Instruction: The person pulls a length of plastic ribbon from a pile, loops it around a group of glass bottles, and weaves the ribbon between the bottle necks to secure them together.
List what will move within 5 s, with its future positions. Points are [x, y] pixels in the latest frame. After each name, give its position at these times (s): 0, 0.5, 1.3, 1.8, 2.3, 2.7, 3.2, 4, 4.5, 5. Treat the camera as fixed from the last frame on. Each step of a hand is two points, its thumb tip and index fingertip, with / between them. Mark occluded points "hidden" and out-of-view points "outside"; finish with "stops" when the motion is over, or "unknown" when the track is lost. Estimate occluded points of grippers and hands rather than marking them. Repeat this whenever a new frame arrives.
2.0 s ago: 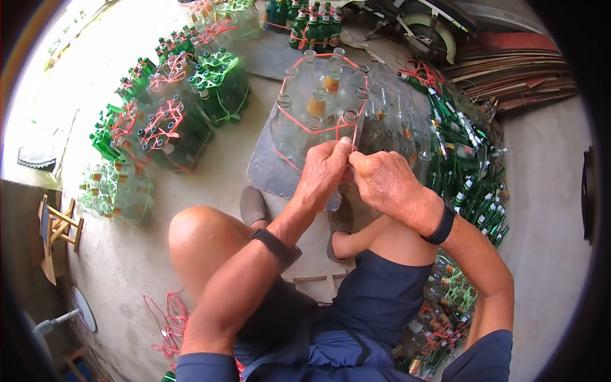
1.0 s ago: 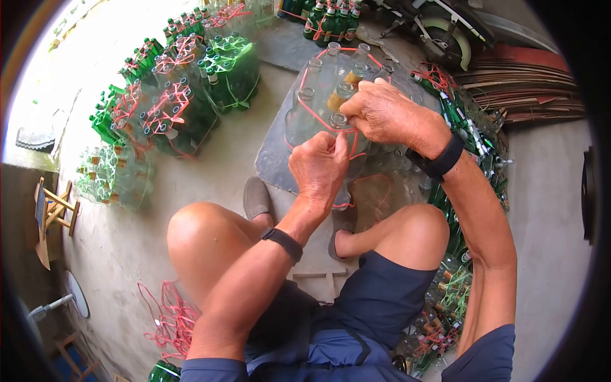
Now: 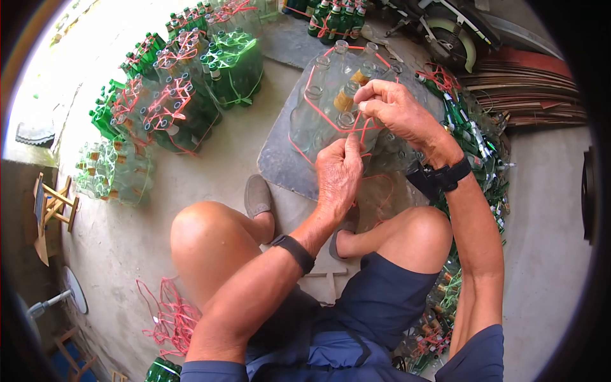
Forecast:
left hand: [354, 136]/[360, 153] [363, 132]/[375, 148] [362, 129]/[375, 143] [364, 129]/[375, 142] [363, 133]/[373, 144] [360, 136]/[371, 146] [361, 140]/[371, 149] [351, 143]/[362, 148] [350, 137]/[358, 152] [352, 142]/[353, 152]
right hand: [364, 109]/[356, 104] [373, 95]/[368, 89] [365, 90]/[354, 73] [361, 89]/[344, 75] [349, 97]/[339, 84] [350, 97]/[341, 84] [344, 73]/[344, 74] [374, 125]/[359, 85] [369, 122]/[359, 87] [368, 119]/[361, 84]

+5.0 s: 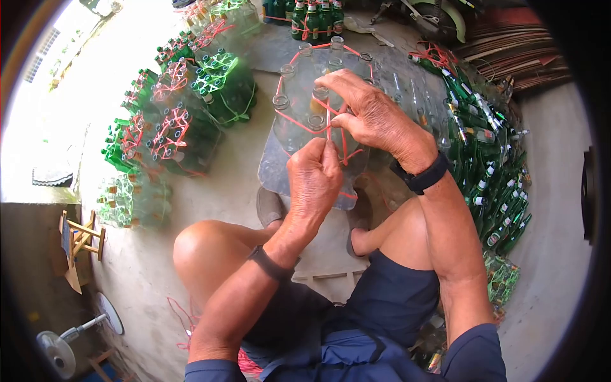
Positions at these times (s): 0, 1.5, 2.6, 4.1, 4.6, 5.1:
red plastic ribbon: [329, 129] [325, 111] [306, 122] [301, 119] [302, 118] [308, 114]
left hand: [328, 143]/[333, 152] [307, 99]/[297, 106] [296, 125]/[296, 122] [299, 119]/[302, 136] [300, 116]/[304, 135] [303, 118]/[309, 126]
right hand: [340, 116]/[323, 83] [331, 114]/[321, 80] [334, 116]/[320, 81] [327, 113]/[303, 118] [321, 105]/[313, 105] [334, 93]/[342, 84]

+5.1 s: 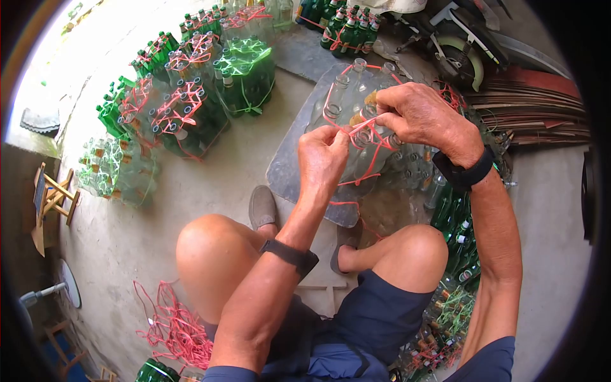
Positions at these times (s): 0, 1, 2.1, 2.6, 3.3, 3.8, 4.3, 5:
red plastic ribbon: [351, 130] [353, 129] [342, 127] [334, 122] [341, 122] [348, 122] [338, 121] [333, 120]
left hand: [344, 132]/[344, 140] [343, 134]/[349, 139] [330, 128]/[328, 131] [319, 119]/[314, 120] [327, 118]/[317, 120] [336, 105]/[334, 104] [332, 98]/[328, 97] [316, 103]/[309, 106]
right hand: [385, 118]/[394, 112] [375, 97]/[376, 99] [350, 136]/[375, 117] [362, 124]/[374, 116] [355, 136]/[371, 114] stops

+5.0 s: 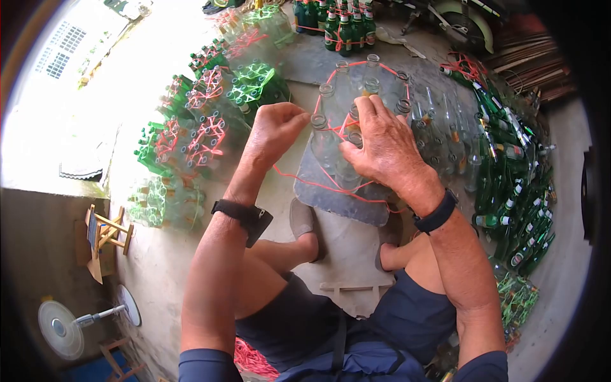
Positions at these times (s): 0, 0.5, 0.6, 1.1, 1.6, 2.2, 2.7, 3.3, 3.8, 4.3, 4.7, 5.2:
red plastic ribbon: [329, 129] [328, 129] [330, 128] [331, 128] [332, 129] [330, 124] [333, 113] [340, 117] [344, 117] [343, 119] [340, 120] [333, 119]
left hand: [308, 118]/[305, 120] [310, 121]/[311, 124] [311, 122]/[311, 125] [315, 121]/[311, 128] [319, 120]/[307, 130] [327, 112]/[321, 120] [329, 111]/[326, 119] [327, 112]/[323, 124] [325, 114]/[323, 123] [312, 118]/[308, 125] [299, 122]/[295, 127] [299, 121]/[295, 124]
right hand: [350, 141]/[361, 114] [349, 126]/[351, 100] [348, 122]/[345, 107] [334, 121]/[320, 121] [335, 125]/[322, 122] [338, 113]/[338, 106] [337, 110]/[351, 108] [368, 108]/[376, 112] [368, 106]/[366, 108] [371, 108]/[367, 106] [375, 113]/[370, 112] [346, 147]/[355, 132]

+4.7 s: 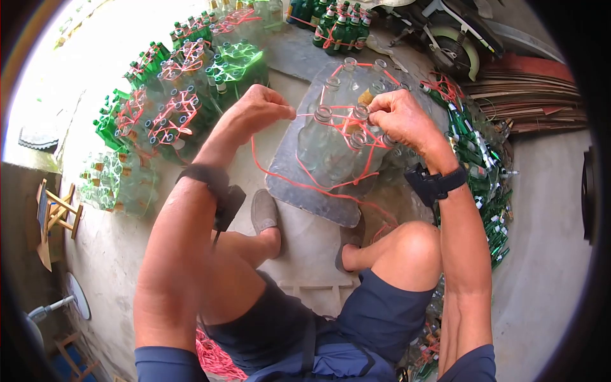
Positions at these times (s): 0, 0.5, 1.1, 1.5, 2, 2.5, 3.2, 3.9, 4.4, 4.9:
red plastic ribbon: [337, 117] [334, 114] [334, 114] [332, 120] [348, 131] [349, 132] [349, 130] [363, 132] [362, 131] [359, 130]
left hand: [293, 110]/[285, 115] [299, 108]/[290, 111] [293, 107]/[288, 108] [301, 119]/[293, 120] [320, 136]/[311, 135] [320, 135]/[310, 134] [316, 135]/[307, 132] [342, 144]/[333, 144] [337, 141]/[330, 140] [337, 138]/[331, 138]
right hand: [375, 116]/[368, 114] [348, 144]/[362, 132] [349, 149]/[357, 136] [365, 154]/[372, 138] [391, 153]/[396, 140] [381, 150]/[403, 137] [380, 149]/[397, 151] [406, 139]/[416, 129] [372, 146]/[384, 131] [384, 149]/[391, 136]

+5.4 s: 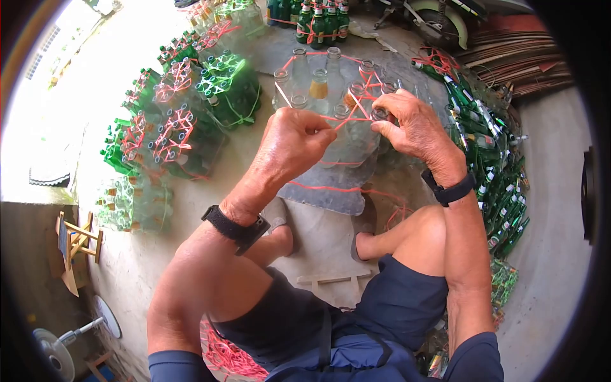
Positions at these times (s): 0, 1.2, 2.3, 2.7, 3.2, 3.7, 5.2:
red plastic ribbon: [346, 120] [350, 112] [344, 114] [334, 115] [326, 118] [330, 116] [325, 109]
bundle of clear glass bottles: [333, 107] [343, 105] [339, 105] [336, 106] [331, 105] [323, 104] [319, 105]
left hand: [330, 132]/[325, 134] [338, 86]/[335, 87] [319, 113]/[315, 111] [322, 116]/[320, 113] [320, 122]/[319, 119] [323, 119]/[324, 116] [321, 114]/[323, 123]
right hand: [378, 127]/[381, 110] [371, 117]/[379, 112] [372, 120]/[376, 111] [371, 120]/[378, 114] [369, 122]/[378, 113] [367, 96]/[361, 84] [346, 89]/[348, 80]

